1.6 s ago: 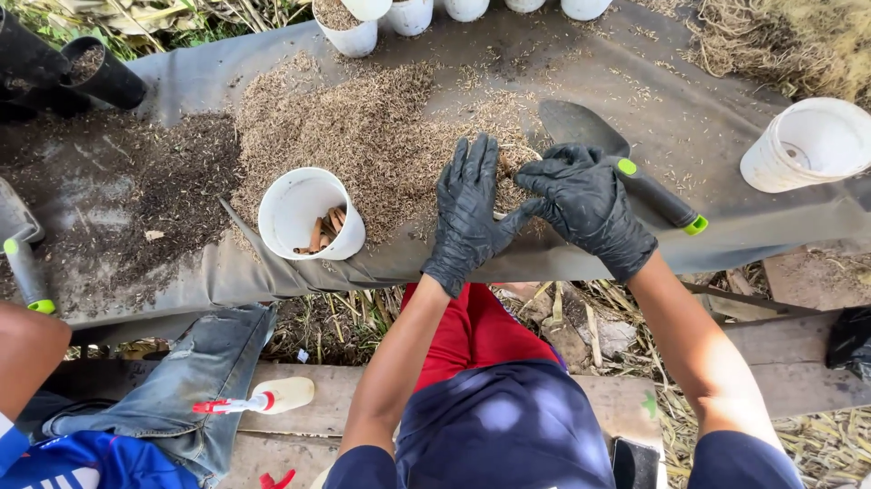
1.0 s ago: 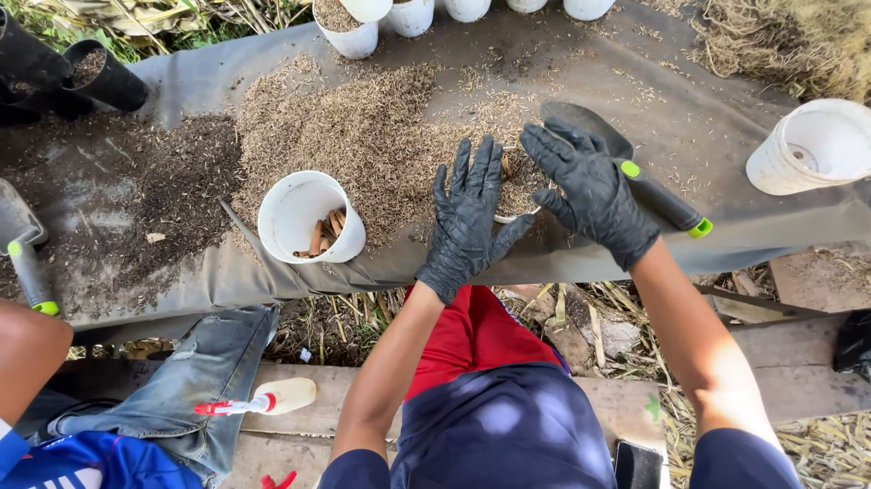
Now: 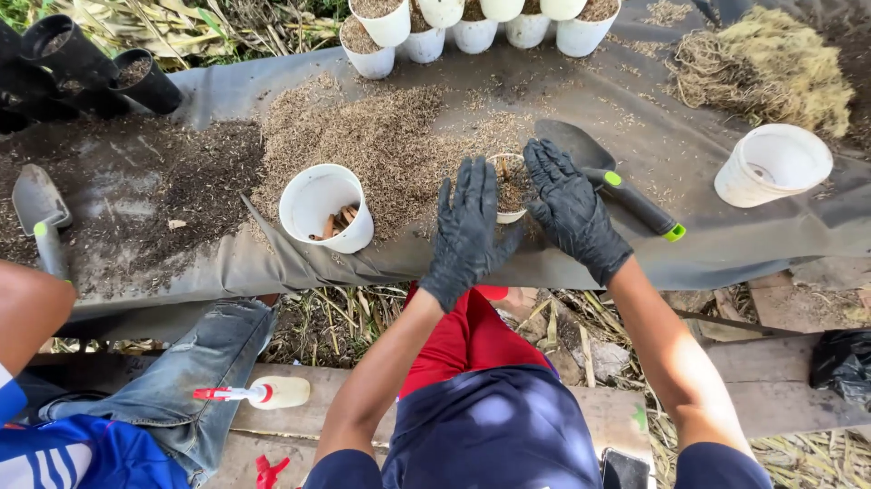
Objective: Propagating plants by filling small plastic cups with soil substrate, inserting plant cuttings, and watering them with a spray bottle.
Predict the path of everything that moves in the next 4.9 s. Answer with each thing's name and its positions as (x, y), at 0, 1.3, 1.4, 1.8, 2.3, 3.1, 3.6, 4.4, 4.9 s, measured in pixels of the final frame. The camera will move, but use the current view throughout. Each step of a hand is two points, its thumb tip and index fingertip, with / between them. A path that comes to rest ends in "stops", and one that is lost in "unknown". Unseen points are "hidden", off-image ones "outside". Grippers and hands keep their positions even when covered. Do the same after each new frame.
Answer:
left hand: (521, 225)/(494, 165) (510, 235)/(492, 165) (507, 210)/(499, 160) (502, 197)/(497, 159) (490, 189)/(499, 142) (524, 199)/(505, 140) (511, 232)/(507, 186) (512, 227)/(504, 174) (507, 231)/(509, 178)
right hand: (528, 209)/(523, 155) (494, 232)/(523, 170) (486, 228)/(518, 168) (469, 229)/(507, 177) (500, 213)/(533, 156) (499, 216)/(508, 151) (505, 232)/(511, 190) (507, 220)/(521, 165) (504, 216)/(512, 168)

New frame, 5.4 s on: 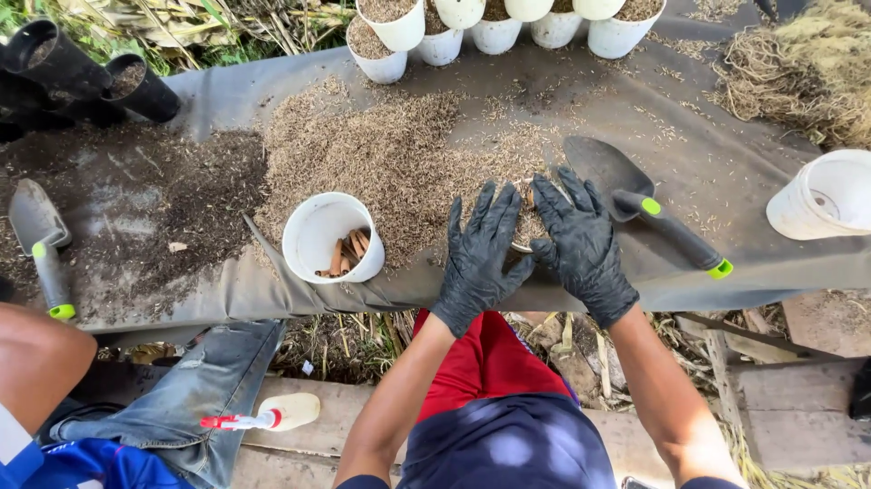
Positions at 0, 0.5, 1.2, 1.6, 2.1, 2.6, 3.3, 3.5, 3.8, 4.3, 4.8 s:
left hand: (535, 252)/(521, 195) (534, 224)/(505, 170) (543, 269)/(510, 187) (538, 264)/(522, 206) (537, 291)/(539, 240) (543, 282)/(540, 238) (536, 272)/(528, 218) (536, 272)/(531, 215) (539, 266)/(531, 200) (538, 254)/(527, 199) (530, 252)/(527, 203)
right hand: (525, 246)/(530, 189) (521, 241)/(527, 177) (549, 246)/(557, 179) (534, 258)/(545, 202) (539, 250)/(535, 231) (536, 248)/(535, 235) (526, 253)/(528, 223) (524, 254)/(531, 217) (527, 253)/(540, 200) (530, 256)/(545, 196) (520, 248)/(532, 198)

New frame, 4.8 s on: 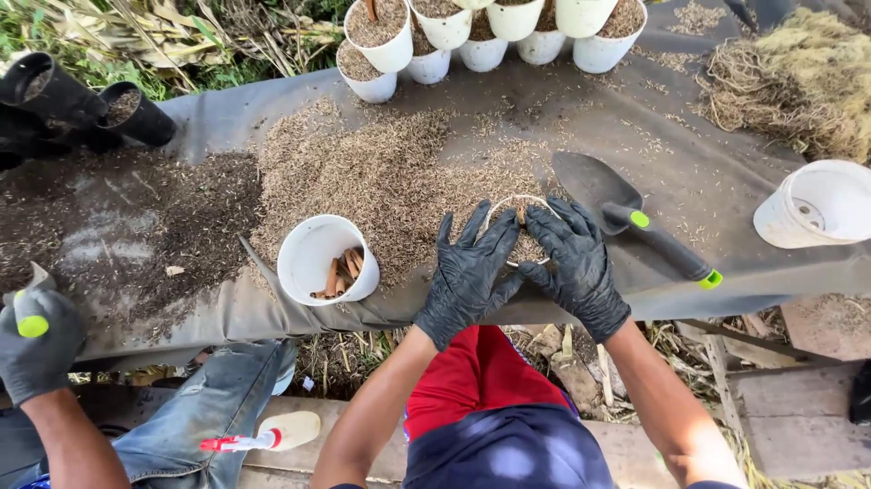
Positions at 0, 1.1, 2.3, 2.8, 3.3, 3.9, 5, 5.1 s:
white plastic cup with substrate and a cutting: (523, 231) (523, 231) (486, 234) (469, 198) (410, 7) outside stops
left hand: (522, 270)/(518, 223) (435, 221)/(436, 214) (499, 269)/(437, 215) (495, 230)/(417, 170) (454, 9)/outside outside outside outside
right hand: (513, 267)/(523, 217) (615, 224)/(605, 226) (502, 262)/(524, 210) (511, 252)/(534, 202) (532, 240)/(559, 202) (529, 243)/(548, 206) (523, 246)/(536, 218) (522, 244)/(537, 215)

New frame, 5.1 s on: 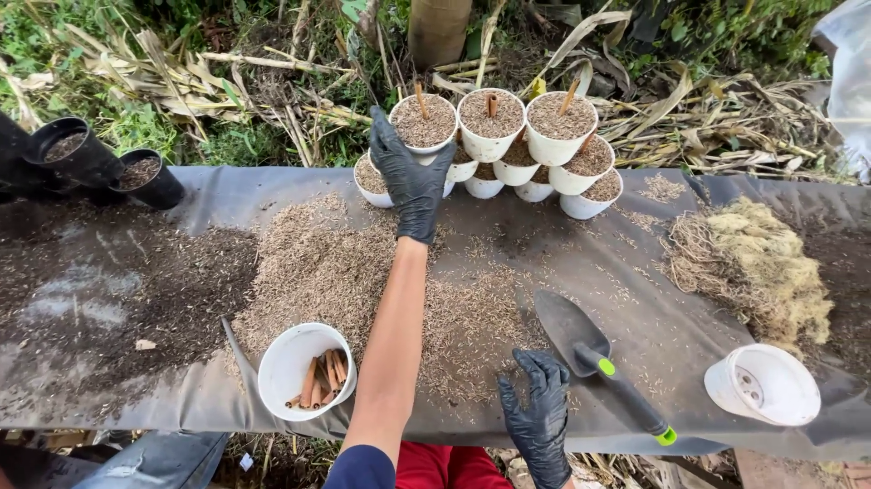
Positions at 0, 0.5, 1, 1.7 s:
left hand: (455, 139)/(375, 111) (449, 145)/(370, 127) (442, 144)/(377, 123) (475, 296)/(490, 272)
right hand: (501, 374)/(518, 350) (503, 373)/(519, 351) (505, 374)/(519, 351) (540, 389)/(532, 408)

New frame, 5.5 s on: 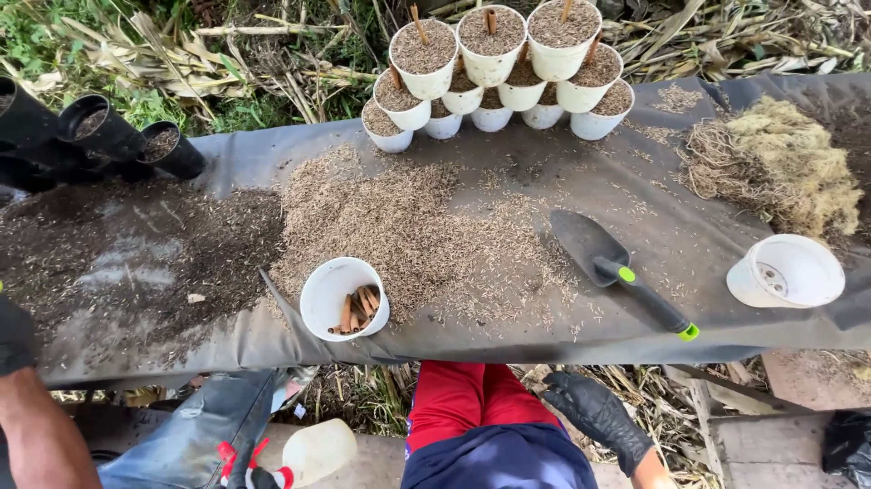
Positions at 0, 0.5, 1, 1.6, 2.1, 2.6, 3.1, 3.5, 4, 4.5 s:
white spray bottle with red nozzle: hidden (343, 433) (471, 406) (580, 324) (536, 302) (541, 299) (611, 313) (610, 307) (586, 298) (572, 294)
right hand: (545, 396)/(543, 381) (432, 443)/(421, 390) (455, 419)/(447, 362) (604, 305)/(600, 289) (566, 279)/(569, 222) (566, 253)/(582, 212) (655, 266)/(692, 216) (641, 262)/(672, 212) (609, 257)/(636, 212) (597, 257)/(626, 200)

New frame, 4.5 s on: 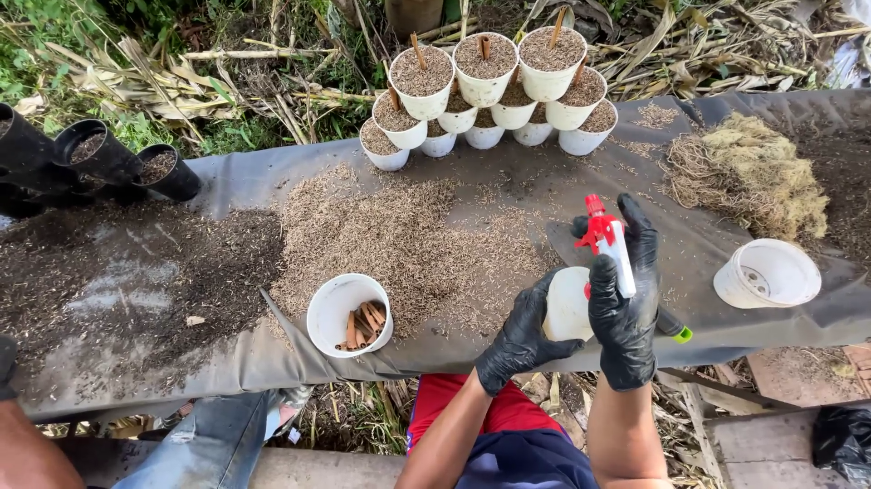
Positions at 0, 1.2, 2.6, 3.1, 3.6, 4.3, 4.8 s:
white spray bottle with red nozzle: (582, 291) (552, 288) (605, 286) (613, 296) (562, 281) (529, 282) (523, 288)
left hand: (590, 345)/(564, 268) (575, 341)/(543, 269) (591, 342)/(562, 271) (606, 356)/(574, 283) (574, 332)/(534, 269) (554, 332)/(509, 276) (548, 332)/(503, 277)
right hand: (601, 257)/(623, 204) (552, 260)/(575, 204) (646, 239)/(658, 203) (648, 253)/(663, 203) (565, 233)/(588, 189) (508, 245)/(538, 187) (510, 257)/(536, 206)

